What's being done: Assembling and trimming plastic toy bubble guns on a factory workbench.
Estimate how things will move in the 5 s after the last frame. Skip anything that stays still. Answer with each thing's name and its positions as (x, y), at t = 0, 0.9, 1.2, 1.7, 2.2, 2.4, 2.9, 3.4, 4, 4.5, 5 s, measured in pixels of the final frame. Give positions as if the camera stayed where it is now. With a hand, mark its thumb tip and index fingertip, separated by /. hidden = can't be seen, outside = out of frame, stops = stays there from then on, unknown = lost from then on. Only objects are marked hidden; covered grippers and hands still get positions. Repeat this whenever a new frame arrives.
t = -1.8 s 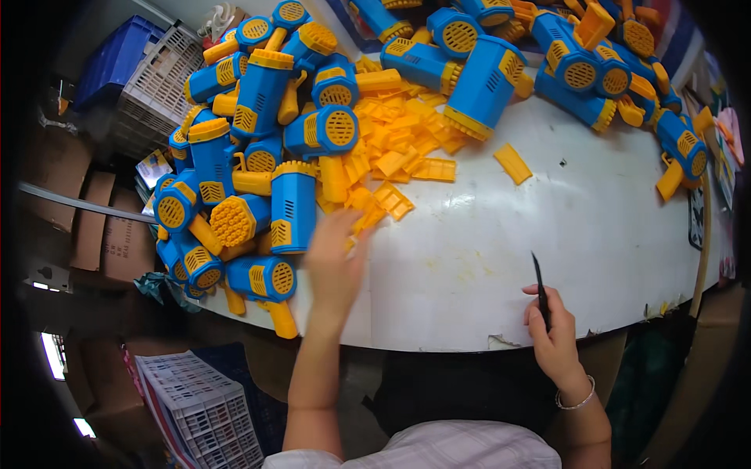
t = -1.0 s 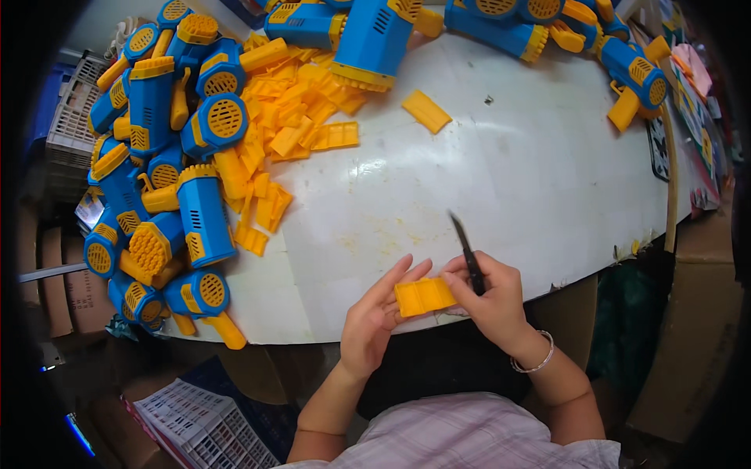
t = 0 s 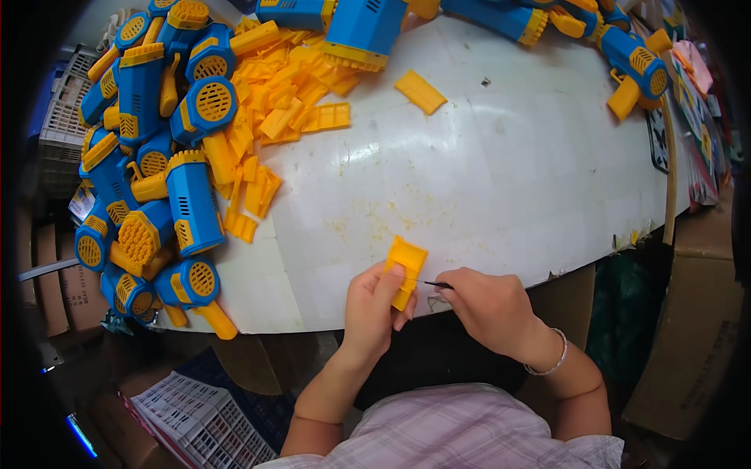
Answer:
black trimming knife: (437, 284) (455, 253) (431, 300) (445, 255) (459, 248) (465, 235) (452, 278) (451, 236) (422, 273) (436, 284) (423, 288)
yellow plastic battery cover: (405, 270) (406, 288) (401, 290) (401, 287) (411, 285) (410, 276) (419, 270) (426, 277) (417, 269) (412, 278) (417, 281)
left hand: (396, 266)/(412, 282) (400, 281)/(408, 304) (394, 286)/(402, 310) (392, 279)/(402, 302) (402, 274)/(414, 298) (401, 266)/(410, 290) (411, 264)/(417, 292) (423, 276)/(423, 273) (429, 274)/(429, 274) (412, 288)/(423, 297) (415, 294)/(415, 295)
right hand: (447, 296)/(447, 284) (451, 282)/(474, 285) (446, 298)/(466, 301) (447, 282)/(468, 285) (464, 266)/(485, 271) (464, 263)/(486, 267) (468, 271)/(491, 274) (441, 267)/(445, 261) (431, 286)/(442, 282) (440, 271)/(460, 279) (437, 291)/(457, 294)

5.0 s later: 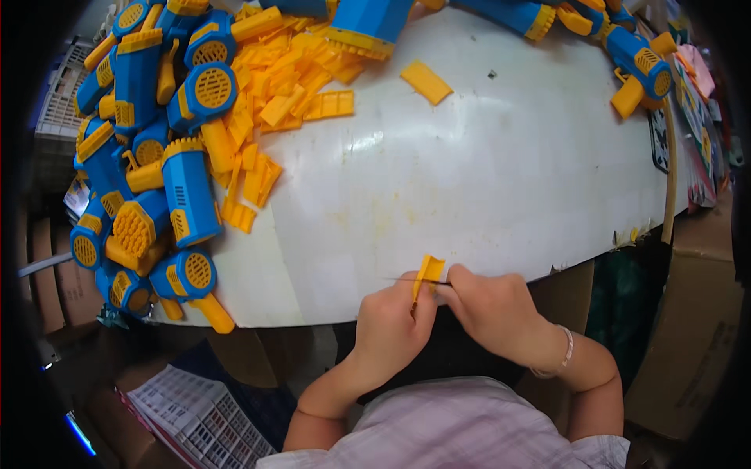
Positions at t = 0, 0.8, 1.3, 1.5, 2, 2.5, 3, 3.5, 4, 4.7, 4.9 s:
black trimming knife: (434, 283) (459, 250) (452, 251) (459, 253) (506, 201) (521, 5) (493, 17) (471, 27) (521, 173) (502, 257) (496, 265)
yellow plastic battery cover: (428, 276) (430, 269) (439, 253) (446, 253) (469, 255) (423, 275) (319, 234) (425, 235) (470, 247) (460, 280) (456, 278)
blue and yellow bubble gun: (370, 21) (370, 21) (370, 21) (370, 21) (370, 21) (370, 21) outside (420, 96) (431, 143) (439, 182) (439, 183)
left hand: (425, 289)/(425, 290) (433, 276)/(431, 280) (435, 264)/(440, 273) (441, 266)/(448, 276) (464, 254)/(473, 266) (431, 277)/(447, 256) (302, 229)/(345, 211) (413, 229)/(409, 209) (456, 257)/(456, 238) (448, 278)/(442, 272) (441, 280)/(435, 276)
right hand: (449, 286)/(470, 288) (464, 256)/(485, 260) (471, 255)/(489, 259) (483, 250)/(500, 254) (501, 225)/(501, 216) (506, 43)/(516, 6) outside (487, 40)/(472, 25) (504, 213)/(499, 183) (480, 280)/(471, 252) (468, 301)/(467, 257)

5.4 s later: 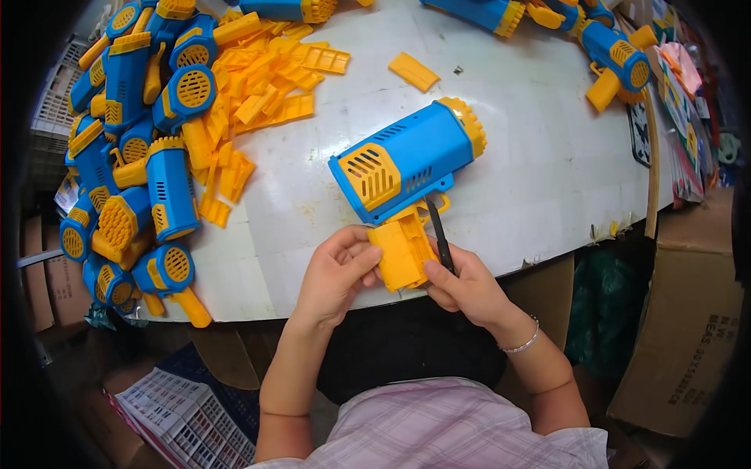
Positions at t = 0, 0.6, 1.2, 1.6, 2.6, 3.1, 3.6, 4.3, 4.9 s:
black trimming knife: (440, 237) (461, 266) (470, 273) (494, 298) (528, 150) (409, 41) (408, 204) (370, 223) (404, 188)
yellow plastic battery cover: (394, 257) (424, 279) (439, 287) (325, 266) (116, 180) (128, 176) stops
blue and yellow bubble gun: (405, 161) (412, 179) (421, 195) (254, 157) (103, 130) (113, 117) stops
yellow plastic battery cover: (413, 72) (413, 72) (413, 72) (413, 72) (413, 72) (403, 71) (361, 205) (359, 233) (352, 234)
left hand: (380, 249)/(379, 242) (416, 268)/(431, 238) (449, 275)/(449, 249) (241, 300)/(227, 254) (98, 175)/(68, 166) (284, 169)/(280, 137) (344, 190)/(367, 206) (346, 215)/(359, 248) (350, 205)/(362, 236)
right hand: (426, 261)/(408, 246) (439, 306)/(430, 289) (447, 303)/(447, 261) (461, 327)/(455, 307) (507, 171)/(514, 143) (410, 61)/(413, 49) (419, 195)/(423, 195) (398, 212)/(415, 220) (421, 206)/(429, 199)

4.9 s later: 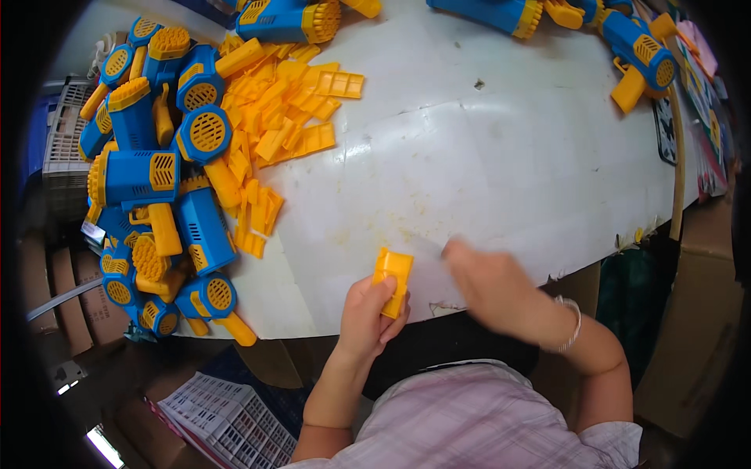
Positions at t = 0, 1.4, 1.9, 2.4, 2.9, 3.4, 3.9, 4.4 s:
black trimming knife: (437, 249) hidden (486, 203) (492, 227) (477, 224) (467, 257) (443, 265) (448, 259)
yellow plastic battery cover: (392, 280) (410, 270) (411, 279) (422, 290) (418, 266) (435, 247) (439, 263) (445, 258)
left hand: (390, 272)/(402, 296) (424, 259)/(430, 292) (428, 263)/(430, 297) (440, 279)/(440, 298) (429, 272)/(436, 270) (444, 252)/(442, 266) (441, 272)/(434, 288) (448, 265)/(441, 283)
right hand: (452, 264)/(459, 259) (487, 258)/(492, 253) (496, 241)/(504, 240) (476, 261)/(478, 263) (451, 247)/(453, 240) (475, 257)/(479, 261) (463, 263)/(477, 265) (463, 259)/(478, 263)

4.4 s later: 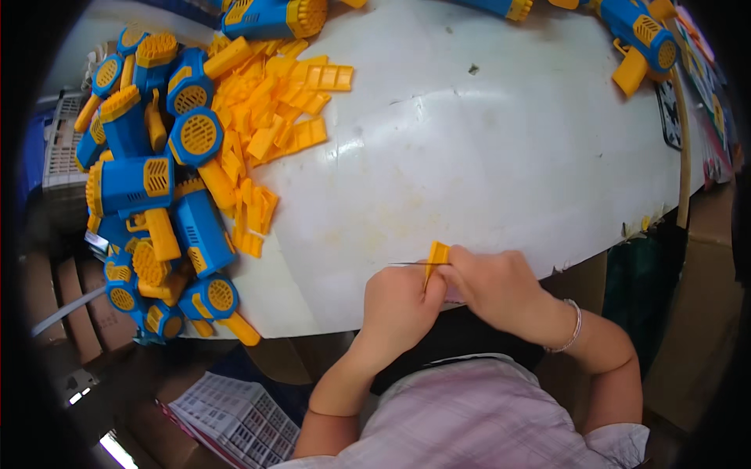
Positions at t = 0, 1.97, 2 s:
black trimming knife: (434, 264) (474, 264) (462, 260)
yellow plastic battery cover: (435, 260) (454, 264) (456, 262)
left hand: (434, 270)/(428, 289) (456, 271)/(447, 291) (456, 272)/(446, 291)
right hand: (450, 264)/(466, 268) (474, 271)/(495, 274) (478, 259)/(500, 264)

